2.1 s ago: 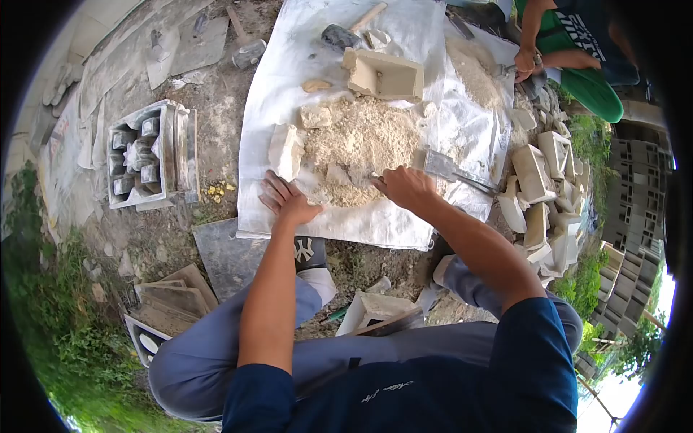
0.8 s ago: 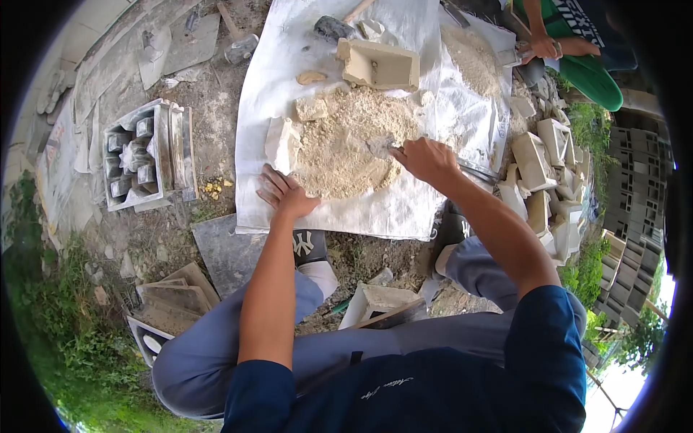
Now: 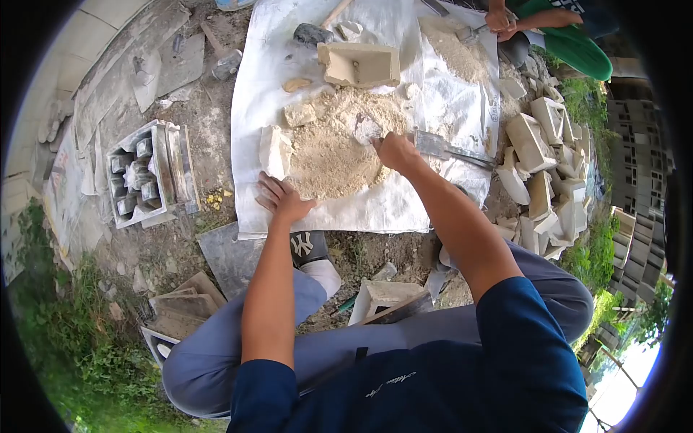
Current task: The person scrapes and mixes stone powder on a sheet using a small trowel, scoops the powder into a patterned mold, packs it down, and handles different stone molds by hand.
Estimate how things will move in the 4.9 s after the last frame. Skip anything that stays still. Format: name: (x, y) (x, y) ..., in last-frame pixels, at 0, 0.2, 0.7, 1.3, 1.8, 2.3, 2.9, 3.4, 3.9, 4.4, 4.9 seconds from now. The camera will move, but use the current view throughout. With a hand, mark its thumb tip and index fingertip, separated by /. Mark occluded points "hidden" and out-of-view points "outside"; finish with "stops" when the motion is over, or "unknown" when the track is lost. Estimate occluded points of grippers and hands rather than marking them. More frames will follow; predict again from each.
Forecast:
small metal trowel: (368, 132) (380, 146) (373, 154) (418, 111) (400, 119) (402, 126) (363, 128) (358, 134) (356, 146) (337, 140) (348, 126)
right hand: (372, 140)/(386, 153) (385, 146)/(400, 154) (386, 163)/(398, 172) (426, 146)/(430, 133) (398, 145)/(399, 147) (398, 166)/(410, 149) (359, 167)/(367, 151) (368, 165)/(372, 150) (367, 174)/(378, 169) (349, 155)/(365, 175) (362, 143)/(375, 162)

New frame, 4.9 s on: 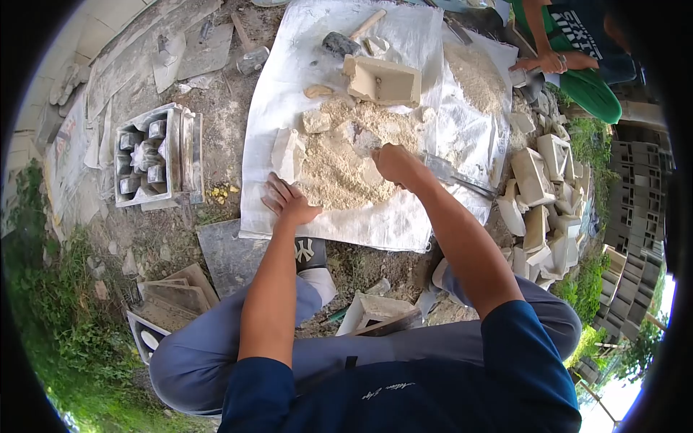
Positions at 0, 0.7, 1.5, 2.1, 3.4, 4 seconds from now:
small metal trowel: (366, 142) (359, 159) (365, 174) (373, 178) (448, 154) (411, 168)
left hand: (322, 209)/(283, 184) (321, 209)/(281, 181) (322, 208)/(280, 180) (319, 207)/(280, 179) (358, 227)/(363, 215) (362, 237)/(359, 221)
right hand: (377, 160)/(387, 180) (369, 172)/(383, 187) (382, 186)/(392, 194) (383, 197)/(394, 205) (449, 188)/(450, 179) (399, 191)/(404, 177)

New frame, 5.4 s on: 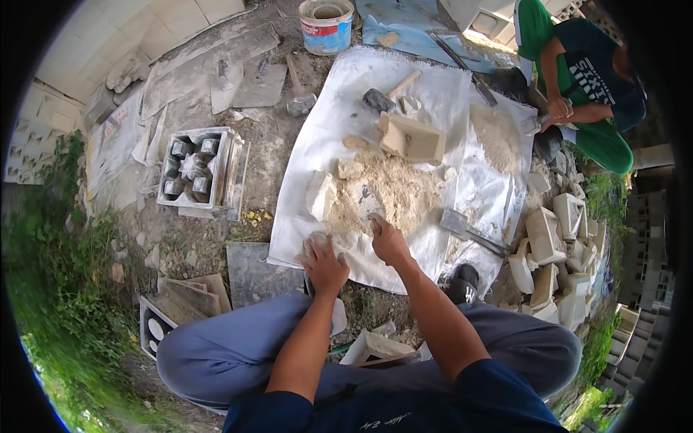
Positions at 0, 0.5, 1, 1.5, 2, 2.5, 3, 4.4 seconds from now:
small metal trowel: (367, 201) (386, 213) (378, 214) (385, 207) (400, 237) (400, 222) (377, 238) (403, 220)
right hand: (376, 224)/(374, 215) (400, 237)/(399, 227) (386, 238)/(388, 226) (399, 227)/(397, 220) (408, 262)/(410, 251) (411, 233)/(408, 226) (388, 265)/(389, 251) (418, 225)/(416, 217)

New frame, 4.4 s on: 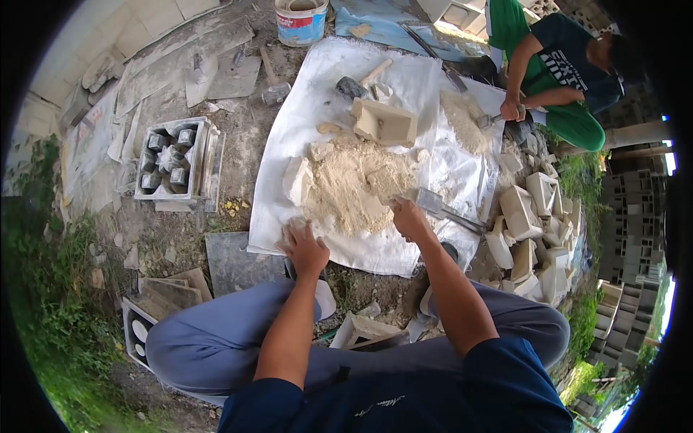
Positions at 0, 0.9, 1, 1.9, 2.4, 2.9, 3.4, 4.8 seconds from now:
small metal trowel: (380, 199) (417, 179) (416, 183) (388, 165) (376, 169) (358, 136) (360, 150) (352, 179)
right hand: (395, 203)/(392, 196) (416, 202)/(422, 188) (407, 206)/(415, 194) (380, 183)/(385, 175) (395, 205)/(390, 182) (381, 177)/(372, 148) (377, 186)/(372, 160) (379, 197)/(369, 178)

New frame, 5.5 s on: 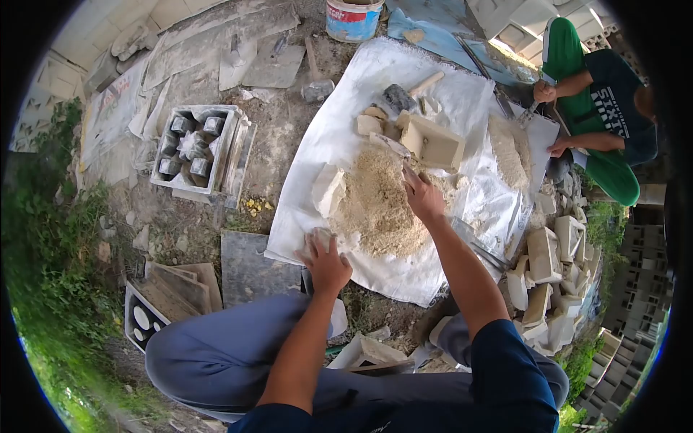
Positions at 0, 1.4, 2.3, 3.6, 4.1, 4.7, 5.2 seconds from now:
small metal trowel: (393, 147) (416, 215) (411, 234) (440, 232) (414, 216) (393, 259) (409, 211)
right hand: (406, 187)/(403, 165) (417, 245)/(416, 238) (421, 253)/(418, 262) (420, 263)/(429, 253) (401, 247)/(408, 231) (394, 286)/(399, 274) (415, 250)/(417, 227)

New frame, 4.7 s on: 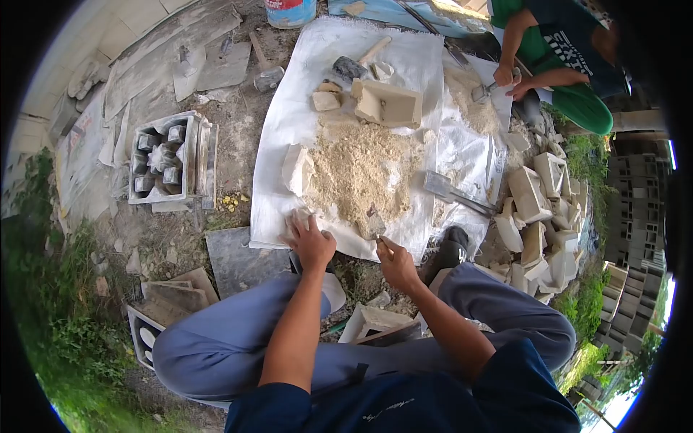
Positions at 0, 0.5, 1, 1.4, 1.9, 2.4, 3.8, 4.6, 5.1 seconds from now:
small metal trowel: (374, 222) (378, 171) (405, 151) (382, 164) (373, 165) (358, 177) (382, 188) (348, 170) (347, 180)
right hand: (380, 247)/(383, 235) (393, 208)/(389, 185) (399, 179)/(405, 166) (394, 200)/(392, 176) (389, 195)/(388, 181) (373, 190)/(371, 191) (395, 195)/(393, 199) (366, 188)/(365, 188) (372, 198)/(377, 202)

